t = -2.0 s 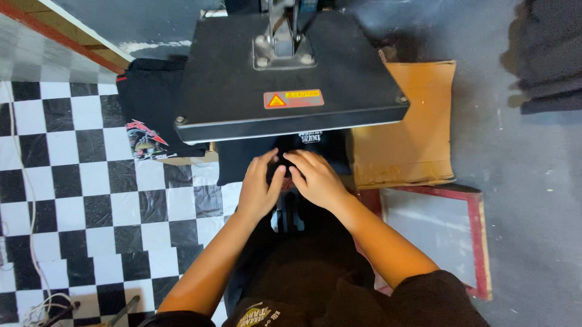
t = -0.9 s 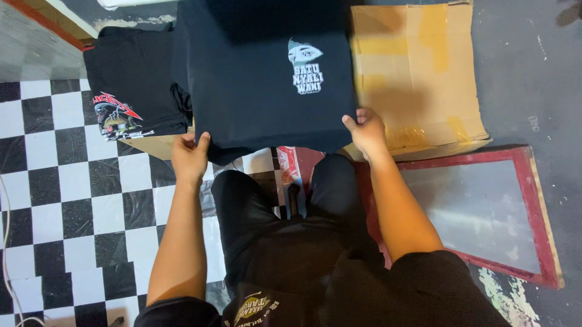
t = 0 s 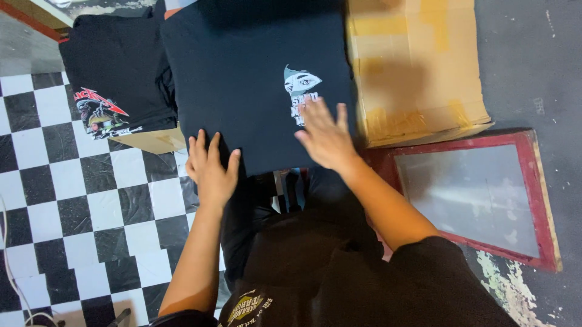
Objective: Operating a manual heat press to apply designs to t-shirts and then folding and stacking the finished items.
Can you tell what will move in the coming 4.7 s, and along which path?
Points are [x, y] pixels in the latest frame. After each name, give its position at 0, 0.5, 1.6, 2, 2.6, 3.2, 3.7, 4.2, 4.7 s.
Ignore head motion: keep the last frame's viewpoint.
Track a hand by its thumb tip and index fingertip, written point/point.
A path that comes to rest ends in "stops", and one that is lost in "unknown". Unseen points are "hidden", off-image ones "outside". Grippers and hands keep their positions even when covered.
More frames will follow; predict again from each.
black t-shirt with white Forever Green print: [262, 91] [266, 95] [267, 100] [271, 111] [274, 121] [275, 136] [276, 144] [272, 143] [276, 147]
left hand: [238, 152]/[219, 135] [186, 144]/[191, 150] [161, 152]/[160, 155] [155, 151]/[150, 151] [143, 154]/[126, 154] [133, 143]/[109, 125] [194, 163]/[185, 150] [211, 130]/[192, 113] [246, 136]/[252, 124]
right hand: [298, 130]/[302, 105] [361, 117]/[362, 121] [366, 119]/[368, 117] [384, 115]/[388, 104] [403, 118]/[412, 100] [415, 105]/[427, 76] [373, 130]/[381, 116] [324, 121]/[323, 109] [323, 196]/[323, 184]

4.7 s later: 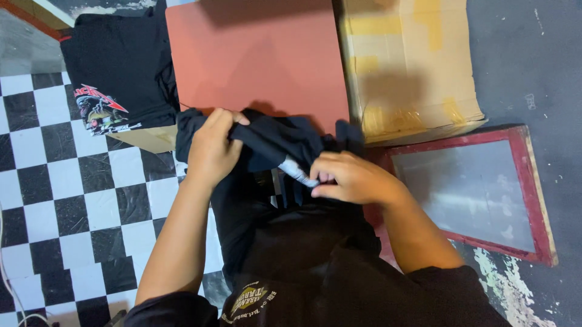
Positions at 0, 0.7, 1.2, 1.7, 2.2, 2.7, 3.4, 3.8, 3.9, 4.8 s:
black t-shirt with white Forever Green print: [271, 145] [278, 137] [261, 140] [273, 166] [280, 157] [268, 174] [267, 111] [269, 110] [267, 111] [269, 106]
left hand: [242, 134]/[248, 122] [224, 114]/[211, 104] [224, 131]/[224, 121] [251, 153]/[235, 111] [238, 140]/[229, 116] [202, 171]/[199, 150] [204, 142]/[193, 148] [218, 170]/[209, 175] [215, 173]/[212, 180] [141, 81]/[120, 64]
right hand: [318, 193]/[317, 182] [310, 117]/[316, 103] [291, 123]/[303, 83] [301, 152]/[297, 148] [322, 124]/[319, 130] [329, 191]/[309, 138] [336, 132]/[348, 134] [336, 143]/[343, 146] [341, 137]/[349, 146] [380, 62]/[388, 9]

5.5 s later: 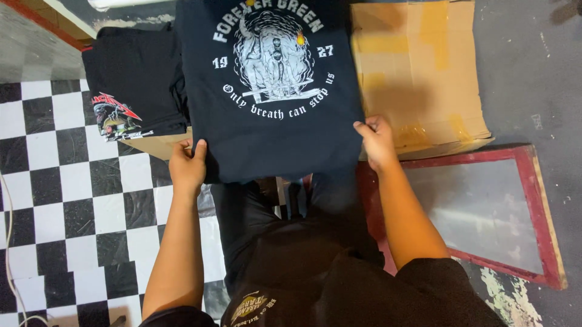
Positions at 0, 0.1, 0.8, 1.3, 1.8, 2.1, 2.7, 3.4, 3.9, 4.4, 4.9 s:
black t-shirt with white Forever Green print: [273, 91] [274, 94] [271, 103] [272, 112] [269, 113] [269, 114] [271, 111] [268, 86] [268, 72] [269, 70] [265, 74]
left hand: [202, 143]/[194, 144] [198, 142]/[193, 144] [193, 157]/[192, 165] [194, 170]/[193, 178] [192, 175]/[194, 182] [192, 175]/[193, 183] [227, 186]/[195, 161] [219, 153]/[192, 136] [219, 137]/[194, 118] [220, 137]/[194, 122] [199, 133]/[192, 129]
right hand: [356, 122]/[362, 122] [361, 125]/[371, 126] [352, 154]/[360, 158] [350, 162]/[357, 162] [350, 164]/[354, 165] [348, 165]/[351, 165] [343, 178]/[352, 143] [344, 139]/[354, 118] [340, 124]/[350, 100] [340, 124]/[347, 102] [338, 128]/[345, 108]

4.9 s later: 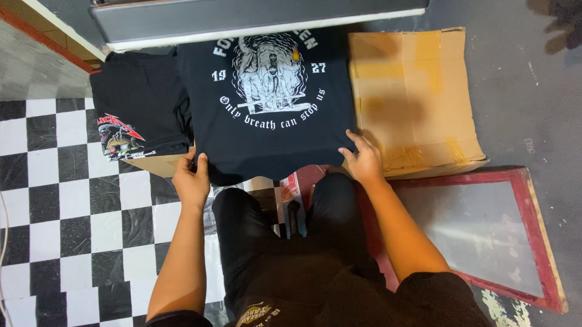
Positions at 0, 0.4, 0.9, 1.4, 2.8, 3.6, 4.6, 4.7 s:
black heat press upper plate with lever handle: [262, 16] [262, 16] [262, 16] [262, 16] outside outside [275, 78] [275, 80]
left hand: [204, 154]/[197, 150] [191, 150]/[181, 143] [247, 156]/[228, 135] [277, 159]/[265, 134] outside outside [275, 149]/[280, 149] [273, 152]/[278, 151]
right hand: [339, 150]/[346, 131] [341, 154]/[351, 127] [319, 148]/[328, 127] [298, 153]/[301, 132] outside outside [297, 141]/[298, 145] [295, 143]/[296, 145]

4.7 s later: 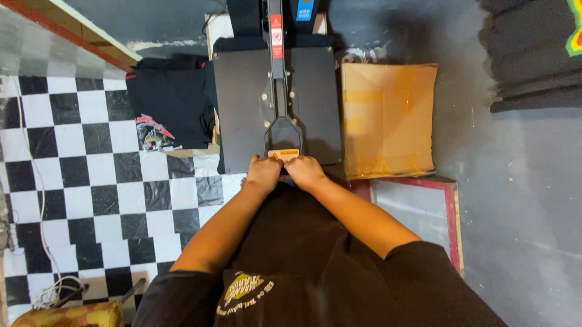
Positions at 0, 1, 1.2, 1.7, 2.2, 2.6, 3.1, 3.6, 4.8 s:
left hand: [273, 170]/[277, 168] [273, 171]/[280, 165] [273, 173]/[280, 166] [276, 175]/[280, 167] [276, 176]/[281, 166] [277, 182]/[277, 168] [278, 182]/[275, 170] [274, 191]/[274, 179] [243, 32]/[232, 8]
right hand: [291, 167]/[291, 168] [295, 176]/[293, 168] [295, 178]/[294, 169] [295, 178]/[294, 170] [296, 179]/[294, 172] [298, 180]/[292, 169] [297, 182]/[292, 170] [301, 190]/[294, 178] [292, 27]/outside

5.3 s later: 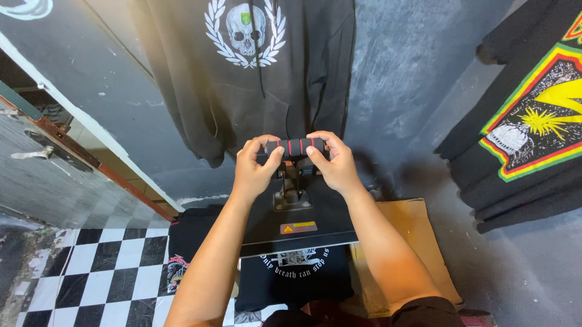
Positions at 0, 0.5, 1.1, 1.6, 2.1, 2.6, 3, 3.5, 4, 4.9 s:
black t-shirt with white Forever Green print: [295, 274] [295, 274] [271, 252] [264, 274] [266, 261] [260, 282] [263, 282] [263, 276] [260, 289] outside
black heat press upper plate with lever handle: [295, 211] [286, 197] [286, 197] [286, 197] [286, 197] [286, 197] [286, 197] [286, 197] [286, 197] hidden
left hand: [282, 151]/[278, 142] [241, 206]/[243, 190] [273, 263]/[274, 261] [241, 295]/[237, 275] [209, 283]/[203, 284] [205, 300]/[201, 304] [208, 306]/[203, 309] [192, 301]/[191, 300] [181, 296]/[180, 298] [164, 306]/[152, 299]
right hand: [306, 151]/[306, 140] [338, 208]/[344, 194] [282, 261]/[278, 255] [307, 289]/[311, 270] [318, 283]/[334, 278] [325, 302]/[334, 294] [322, 301]/[327, 302] [336, 296]/[342, 298] [343, 287]/[345, 287] [363, 298]/[374, 285]

